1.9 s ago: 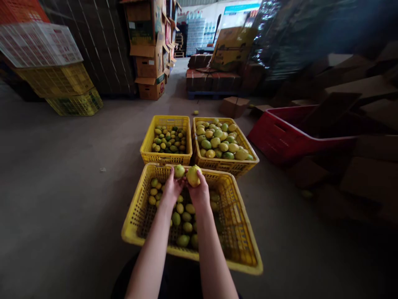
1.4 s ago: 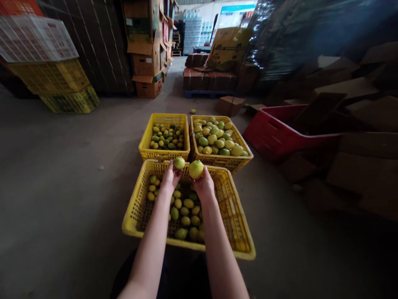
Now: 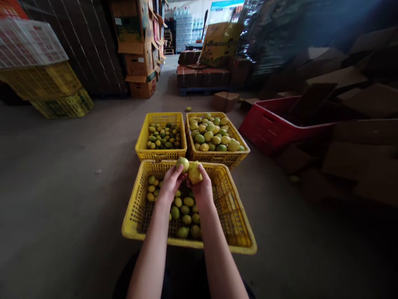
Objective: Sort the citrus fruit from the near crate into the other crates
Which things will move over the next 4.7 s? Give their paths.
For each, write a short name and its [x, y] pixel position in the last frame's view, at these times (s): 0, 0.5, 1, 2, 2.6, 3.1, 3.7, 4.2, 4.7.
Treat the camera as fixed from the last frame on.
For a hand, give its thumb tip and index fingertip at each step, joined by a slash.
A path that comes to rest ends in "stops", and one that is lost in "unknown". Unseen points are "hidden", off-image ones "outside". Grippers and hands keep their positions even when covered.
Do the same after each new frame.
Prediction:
small yellow-green lemon: [182, 164] [179, 162] [177, 162] [174, 162] [185, 181] [166, 139] hidden hidden hidden
large yellow lemon: [195, 173] [193, 168] [192, 168] [198, 166] [202, 168] [194, 171] [207, 187] [228, 127] [223, 138]
left hand: [183, 165]/[182, 163] [175, 164]/[177, 162] [173, 161]/[176, 159] [176, 163]/[172, 160] [189, 184]/[183, 180] [165, 139]/[161, 145] [146, 182]/[138, 179] stops
right hand: [200, 164]/[195, 166] [202, 160]/[196, 164] [199, 158]/[192, 163] [195, 164]/[202, 164] [195, 167]/[207, 165] [191, 166]/[199, 167] [205, 180]/[205, 182] [227, 125]/[229, 125] [222, 142]/[226, 133]

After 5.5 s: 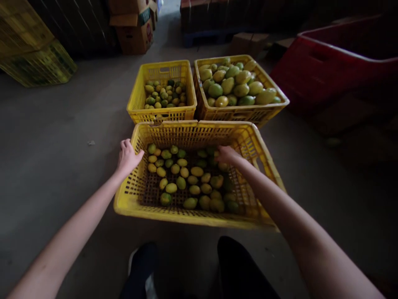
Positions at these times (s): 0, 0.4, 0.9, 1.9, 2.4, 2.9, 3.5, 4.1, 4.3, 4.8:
round green lemon: hidden hidden [206, 160] [168, 147] [175, 146] [172, 148] [166, 152] [168, 152] [170, 148] [181, 156]
small pale yellow lemon: hidden [219, 146] [222, 148] [189, 153] [184, 157] [197, 148] [187, 152] [189, 150] [192, 147] [190, 145]
left hand: [141, 150]/[132, 141] [198, 166]/[198, 163] [213, 163]/[207, 159] [166, 137]/[176, 140] [174, 139]/[175, 140] [167, 142]/[178, 141] [167, 140]/[172, 148] [166, 141]/[175, 144] [163, 139]/[176, 139] [178, 148]/[186, 142]
right hand: [217, 158]/[216, 153] [217, 150]/[218, 142] [220, 153]/[222, 145] [189, 151]/[189, 148] [182, 156]/[187, 152] [198, 143]/[199, 142] [188, 156]/[188, 146] [193, 151]/[191, 145] [194, 146]/[192, 143] [179, 155]/[180, 140]

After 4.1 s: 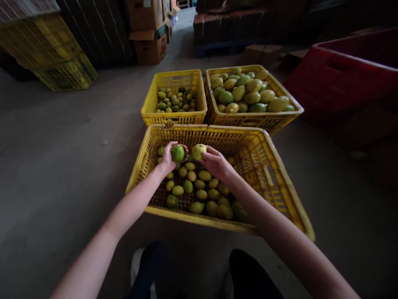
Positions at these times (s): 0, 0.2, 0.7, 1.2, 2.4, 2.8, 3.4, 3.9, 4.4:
round green lemon: [178, 154] [180, 150] [190, 158] [197, 156] [211, 146] [214, 144] [213, 142] [214, 141] [213, 144]
small pale yellow lemon: [198, 152] [201, 150] [199, 148] [187, 150] [186, 144] [185, 141] [183, 141] stops
left hand: [177, 143]/[185, 146] [173, 141]/[186, 141] [188, 151]/[195, 145] [183, 143]/[191, 146] [190, 147]/[185, 140] [187, 142]/[181, 138] [177, 139]/[183, 137] [174, 137]/[187, 142] [175, 138]/[186, 144]
right hand: [202, 153]/[201, 147] [204, 149]/[202, 146] [189, 157]/[190, 143] [188, 162]/[192, 147] [206, 149]/[210, 137] [210, 145]/[216, 140] [220, 143]/[218, 142] [221, 144]/[220, 138] [220, 140]/[210, 142]

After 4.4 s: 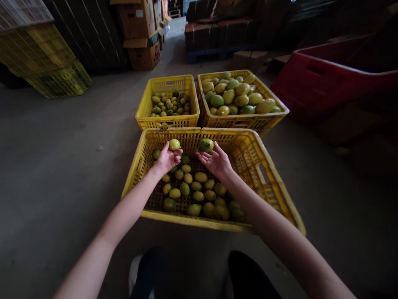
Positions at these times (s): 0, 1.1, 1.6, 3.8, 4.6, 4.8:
round green lemon: [206, 146] [205, 147] [205, 150] hidden [260, 93] [260, 93]
left hand: [169, 142]/[180, 147] [178, 143]/[182, 146] [184, 154]/[183, 140] [148, 150]/[141, 146] stops
right hand: [213, 142]/[203, 144] [207, 149]/[211, 140] [207, 157]/[211, 142] unknown

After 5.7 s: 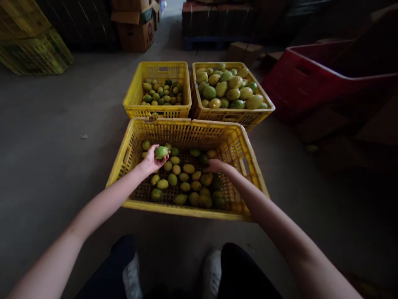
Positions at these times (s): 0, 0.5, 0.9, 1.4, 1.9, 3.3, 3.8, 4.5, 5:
small green lemon: [161, 152] [164, 155] [164, 156] [154, 117] [160, 73] [169, 90] [164, 92] [160, 96] [158, 85]
large pear-shaped yellow lemon: [206, 179] [205, 162] [204, 144] [202, 115] [191, 83] [196, 98] [199, 99] [191, 104] [204, 95]
left hand: [160, 146]/[167, 148] [161, 149]/[169, 150] [162, 149]/[169, 151] [150, 113]/[158, 110] [149, 68]/[162, 62] [164, 76]/[172, 75] [160, 79]/[164, 74] [151, 87]/[157, 79] [149, 78]/[163, 68]

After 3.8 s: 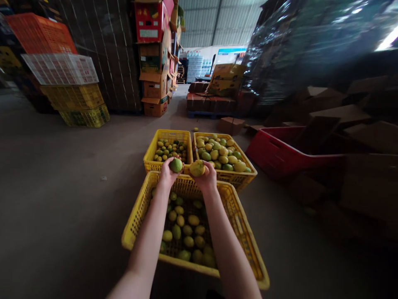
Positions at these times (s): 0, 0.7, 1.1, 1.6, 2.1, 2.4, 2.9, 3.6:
small green lemon: [176, 165] [173, 165] [172, 161] [174, 168] [179, 225] [175, 147] hidden hidden
large pear-shaped yellow lemon: [197, 169] [192, 170] [200, 167] [198, 171] [206, 174] [204, 176] [198, 183] [217, 154]
left hand: [174, 158]/[177, 156] [167, 159]/[172, 155] [168, 157]/[176, 153] [169, 161]/[171, 156] [180, 190]/[186, 189] [162, 162]/[164, 161] [164, 169]/[163, 166] [150, 187]/[146, 180]
right hand: [202, 162]/[200, 161] [197, 162]/[193, 164] [204, 162]/[198, 157] [204, 164]/[200, 159] [210, 172]/[205, 165] [207, 172]/[202, 166] [201, 178]/[197, 175] [216, 157]/[216, 153]

